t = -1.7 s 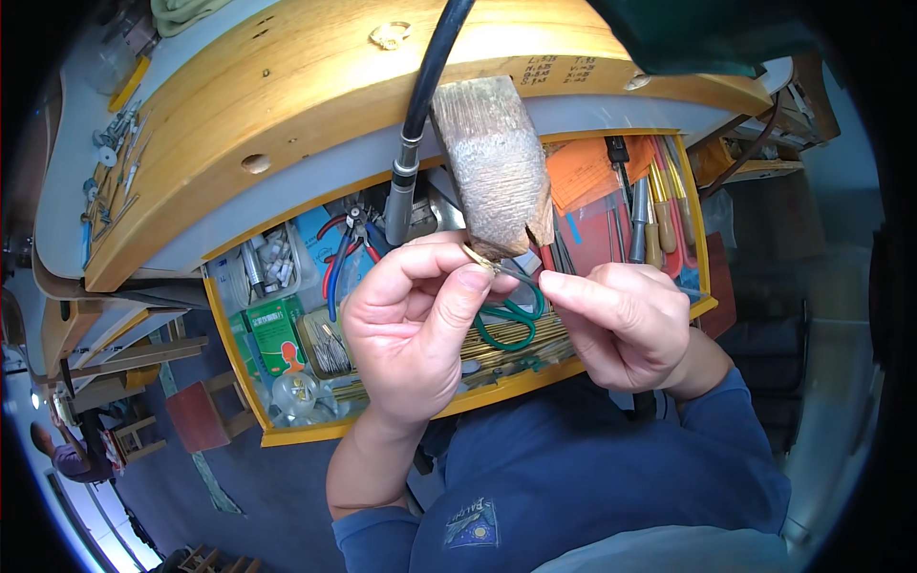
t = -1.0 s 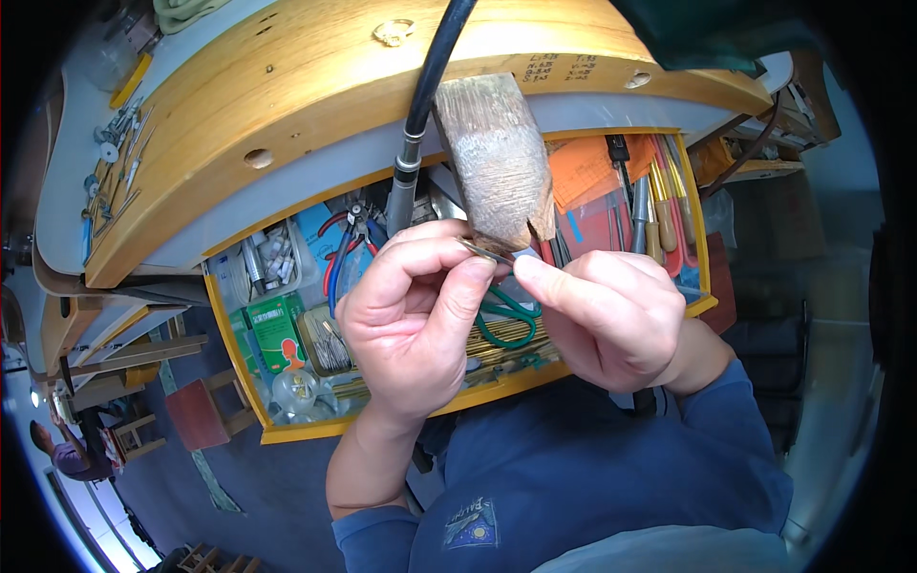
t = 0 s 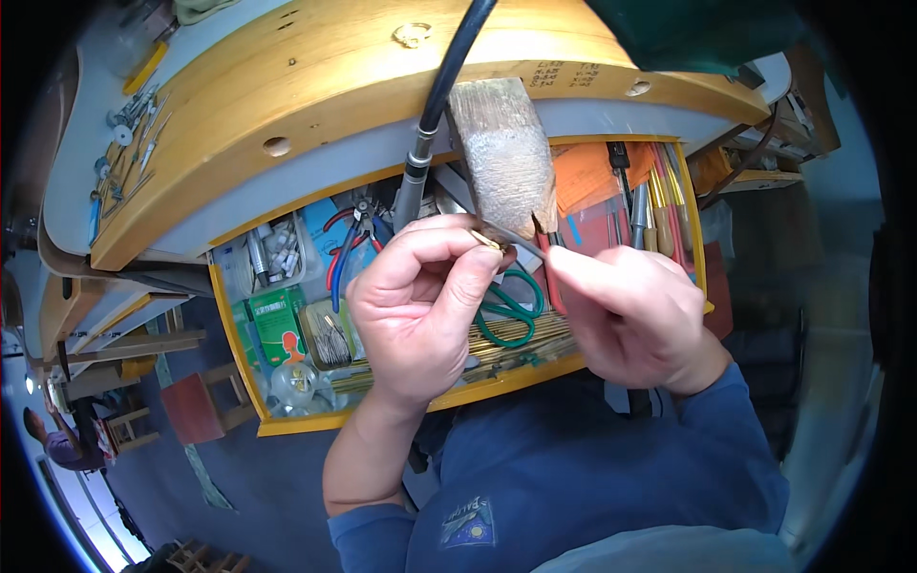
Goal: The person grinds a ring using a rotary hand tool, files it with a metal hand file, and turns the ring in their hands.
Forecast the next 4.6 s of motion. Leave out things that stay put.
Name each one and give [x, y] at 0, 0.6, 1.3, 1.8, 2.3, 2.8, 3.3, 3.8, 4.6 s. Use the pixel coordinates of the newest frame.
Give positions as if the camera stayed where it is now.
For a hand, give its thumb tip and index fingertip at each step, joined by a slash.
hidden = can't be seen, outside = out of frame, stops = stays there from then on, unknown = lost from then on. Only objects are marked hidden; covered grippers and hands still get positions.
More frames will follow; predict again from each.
thin metal hand file: [519, 241] [524, 264] [510, 244] [521, 265] [524, 268] [523, 263] [493, 251] [526, 249] [528, 268]

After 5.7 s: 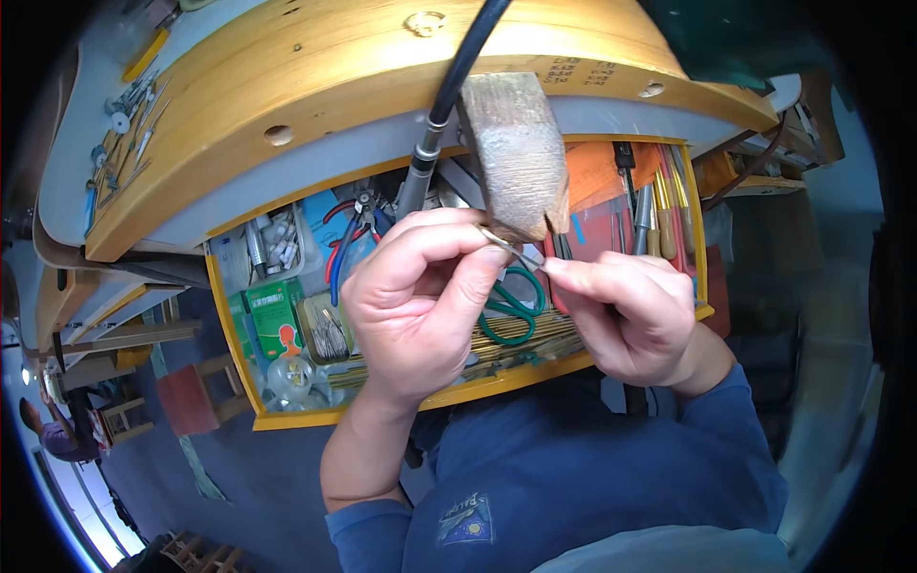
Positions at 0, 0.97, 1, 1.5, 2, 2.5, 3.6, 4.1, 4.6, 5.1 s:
gold ring: [496, 238] [487, 267] [488, 278] [513, 332] [508, 328] [514, 252] hidden hidden hidden [517, 206]
left hand: [494, 255]/[486, 242] [493, 286]/[477, 258] [497, 293]/[480, 265] [503, 356]/[496, 318] [518, 342]/[498, 321] [528, 291]/[508, 256] [514, 222]/[513, 178] [530, 220]/[505, 164] [526, 233]/[513, 128] [524, 234]/[506, 130]
right hand: [562, 294]/[550, 267] [593, 247]/[594, 239] [597, 244]/[598, 236] [587, 266]/[592, 253] [593, 264]/[590, 255] [591, 268]/[592, 259] [593, 257]/[597, 250] stops

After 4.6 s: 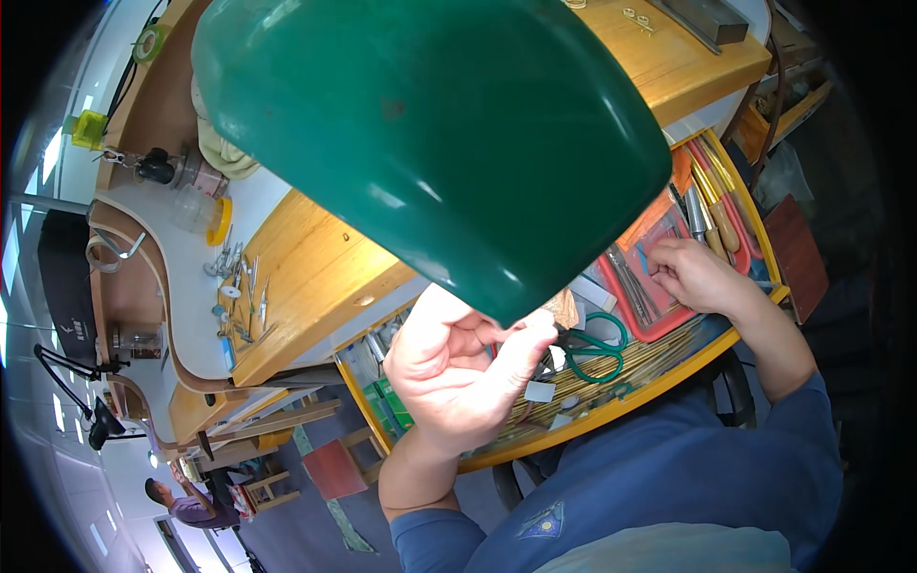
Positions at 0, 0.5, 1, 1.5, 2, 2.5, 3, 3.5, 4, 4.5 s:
gold ring: hidden [526, 321] [524, 319] [521, 313] [411, 325] [481, 287] [491, 279] [497, 288] [502, 284] [501, 293]
gray rotary handpiece with black shaft: hidden hidden hidden hidden [473, 327] [637, 465] [707, 159] hidden hidden hidden
left hand: [540, 334]/[503, 270] [540, 335]/[500, 270] [536, 333]/[503, 273] [538, 339]/[498, 284] [429, 341]/[386, 292] [499, 309]/[462, 263] [505, 298]/[476, 254] [511, 302]/[474, 269] [518, 313]/[494, 264] [520, 315]/[495, 270]
right hand: [662, 276]/[662, 273] [664, 274]/[661, 271] [663, 278]/[659, 273] [637, 291]/[631, 269] [458, 389]/[480, 368] [570, 511]/[565, 495] [598, 217]/[563, 236] [581, 218]/[553, 231] [576, 223]/[553, 236] [581, 231]/[559, 246]

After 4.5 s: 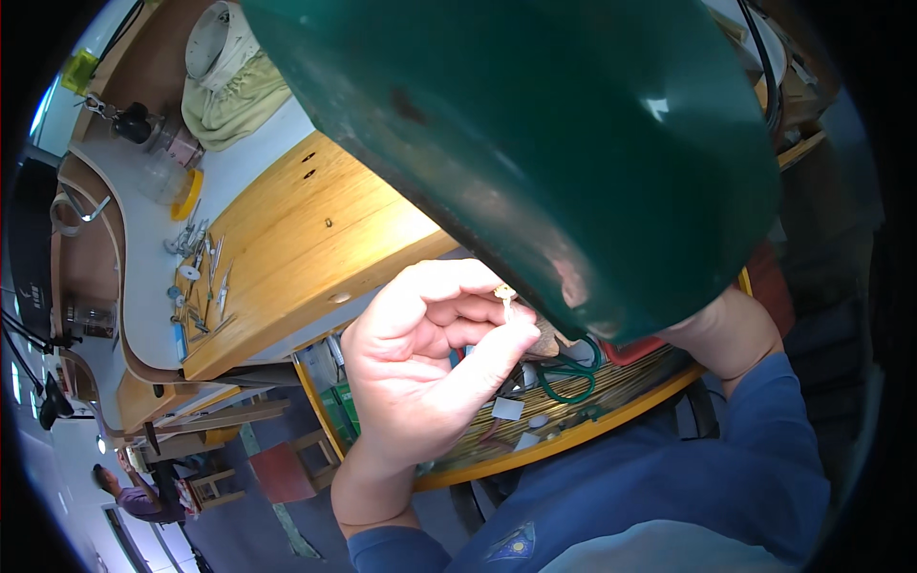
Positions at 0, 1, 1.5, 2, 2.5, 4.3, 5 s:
gold ring: [506, 301] [518, 315] [512, 303] [510, 306] [512, 300] hidden hidden
gray rotary handpiece with black shaft: hidden [745, 137] [742, 139] [739, 142] [755, 138] [774, 186] [766, 190]
left hand: [523, 327]/[502, 275] [525, 331]/[501, 277] [527, 331]/[500, 276] [525, 324]/[500, 274] [525, 325]/[505, 270] [478, 317]/[481, 299] [483, 324]/[461, 273]
right hand: [595, 244]/[572, 257] [577, 234]/[551, 252] [582, 225]/[552, 254] [588, 227]/[551, 256] [579, 235]/[551, 255] [615, 260]/[567, 278] [598, 268]/[574, 259]

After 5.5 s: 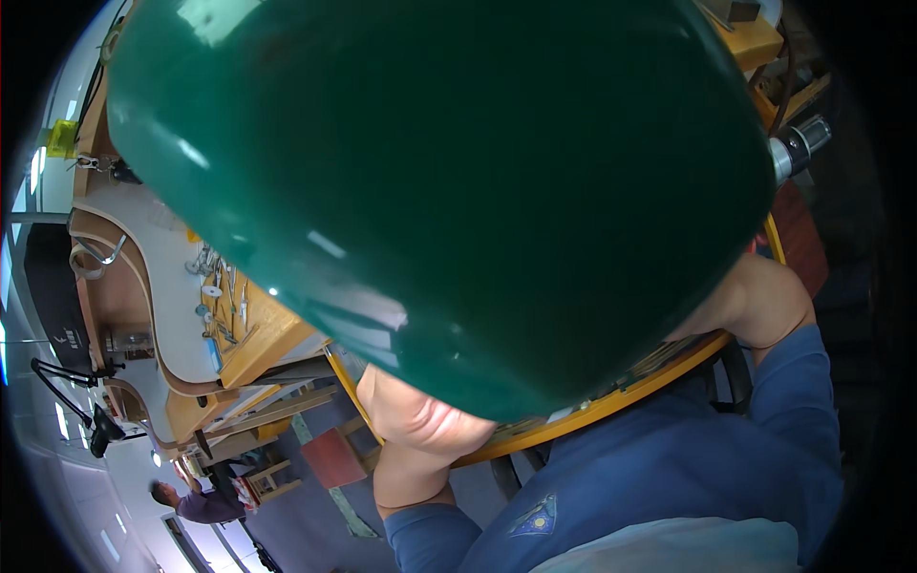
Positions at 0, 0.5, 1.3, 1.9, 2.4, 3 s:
gray rotary handpiece with black shaft: [781, 156] [792, 174] hidden hidden hidden hidden
left hand: [484, 314]/[442, 273] [469, 330]/[411, 301] [467, 325]/[433, 295] [497, 330]/[446, 294] [488, 328]/[449, 304] [482, 332]/[437, 311]
right hand: [584, 266]/[563, 261] [566, 307]/[554, 259] [562, 290]/[559, 236] [554, 269]/[556, 235] [572, 275]/[581, 262] [556, 284]/[562, 243]

